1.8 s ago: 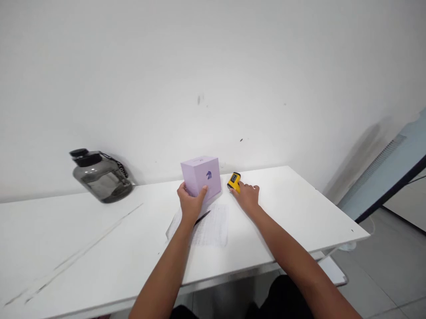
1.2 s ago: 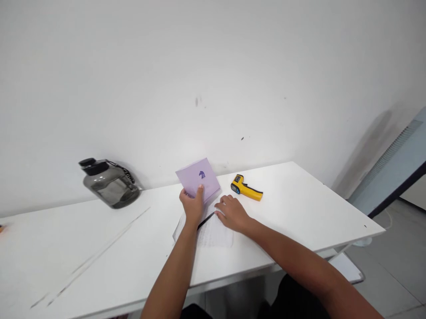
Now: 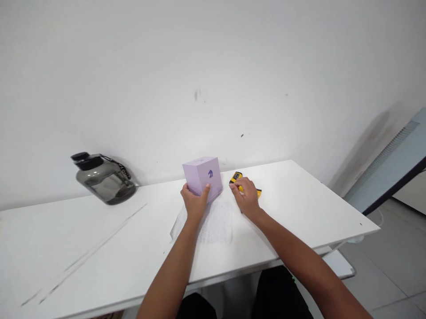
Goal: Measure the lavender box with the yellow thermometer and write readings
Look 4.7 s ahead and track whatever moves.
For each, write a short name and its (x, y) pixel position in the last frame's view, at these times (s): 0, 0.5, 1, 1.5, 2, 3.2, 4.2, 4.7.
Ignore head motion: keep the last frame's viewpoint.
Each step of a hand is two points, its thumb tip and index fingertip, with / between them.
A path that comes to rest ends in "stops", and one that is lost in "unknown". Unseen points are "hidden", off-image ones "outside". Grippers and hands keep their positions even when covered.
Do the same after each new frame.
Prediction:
black pen: (236, 184) (232, 202) (231, 203) (241, 208) (240, 224) (245, 206) stops
white sheet of paper: (207, 224) (207, 224) (207, 224) (215, 231) (212, 263) (212, 229) stops
left hand: (208, 185)/(189, 182) (211, 189)/(191, 181) (210, 196)/(190, 188) (207, 204)/(192, 201) (203, 225)/(178, 220) (196, 208)/(190, 203) (195, 208)/(191, 203) unknown
right hand: (232, 184)/(233, 188) (228, 187)/(227, 192) (228, 188)/(229, 192) (239, 188)/(235, 196) (238, 197)/(235, 187) (233, 201)/(237, 210) stops

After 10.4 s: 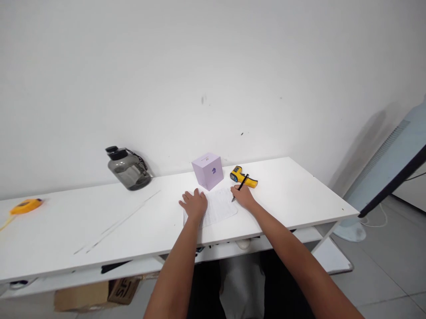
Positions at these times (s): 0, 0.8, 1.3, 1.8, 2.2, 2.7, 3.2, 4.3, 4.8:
yellow infrared thermometer: (242, 178) (242, 178) (237, 174) (237, 169) (222, 173) (222, 175) (234, 171) stops
black pen: (240, 187) (227, 202) (220, 195) stops
left hand: (201, 194)/(196, 190) (210, 189)/(191, 186) (218, 188)/(196, 176) (213, 185)/(197, 173) (213, 184)/(201, 175) stops
right hand: (232, 188)/(237, 195) (229, 196)/(221, 190) (235, 179)/(241, 172) (232, 174)/(242, 166) (223, 175)/(222, 178) (222, 175)/(223, 181) (234, 178)/(238, 169) (239, 179)/(239, 174) (240, 179)/(240, 173)

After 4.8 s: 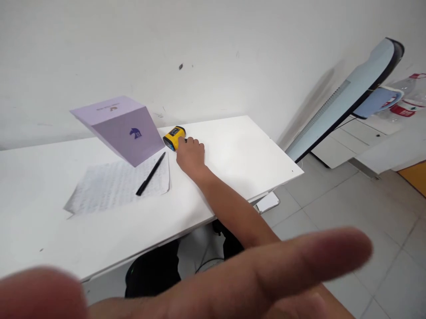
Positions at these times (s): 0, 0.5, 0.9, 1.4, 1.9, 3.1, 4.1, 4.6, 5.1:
yellow infrared thermometer: (176, 139) (180, 147) stops
black pen: (151, 174) (151, 171) (151, 169) (173, 179) (170, 163) (162, 163) (155, 162) (154, 158) (127, 189)
right hand: (181, 150)/(182, 141) (166, 164)/(155, 158) (163, 167)/(161, 167) (155, 168)/(160, 176) (154, 166)/(164, 177) (157, 167)/(164, 179) (157, 165)/(166, 177) (159, 155)/(165, 168) (165, 169)/(156, 162)

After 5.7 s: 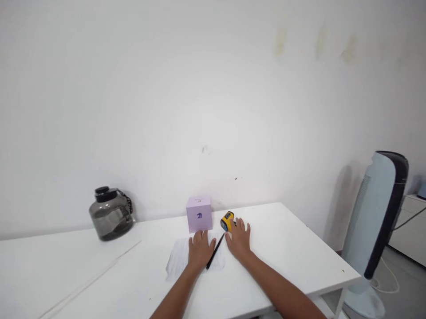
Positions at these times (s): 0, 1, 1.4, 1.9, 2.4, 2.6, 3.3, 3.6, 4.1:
yellow infrared thermometer: (229, 222) (223, 226) (214, 236) (216, 229) (213, 229) (213, 232) (236, 222) (240, 226) (237, 219)
left hand: (212, 239)/(206, 231) (203, 230)/(185, 226) (199, 230)/(182, 226) (198, 231)/(191, 224) (197, 232)/(192, 224) (197, 231)/(192, 224) (201, 233)/(195, 224) stops
right hand: (228, 232)/(228, 221) (226, 235)/(225, 223) (219, 254)/(219, 230) (218, 239)/(217, 224) (214, 240)/(215, 225) (215, 243)/(216, 226) (237, 228)/(240, 221) (226, 241)/(212, 236) (233, 230)/(231, 221)

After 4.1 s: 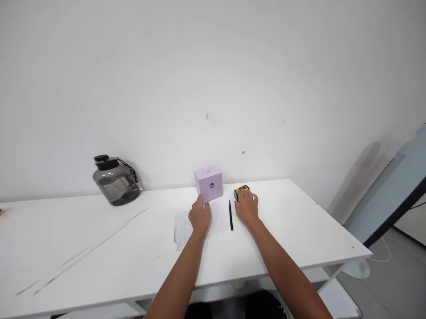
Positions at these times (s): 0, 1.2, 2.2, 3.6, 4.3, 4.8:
left hand: (205, 202)/(200, 195) (205, 201)/(200, 194) (207, 198)/(208, 199) (222, 214)/(202, 197) stops
right hand: (238, 203)/(236, 194) (239, 203)/(238, 193) (231, 205)/(229, 203) (224, 212)/(228, 222) (223, 211)/(228, 220) (225, 210)/(231, 219)

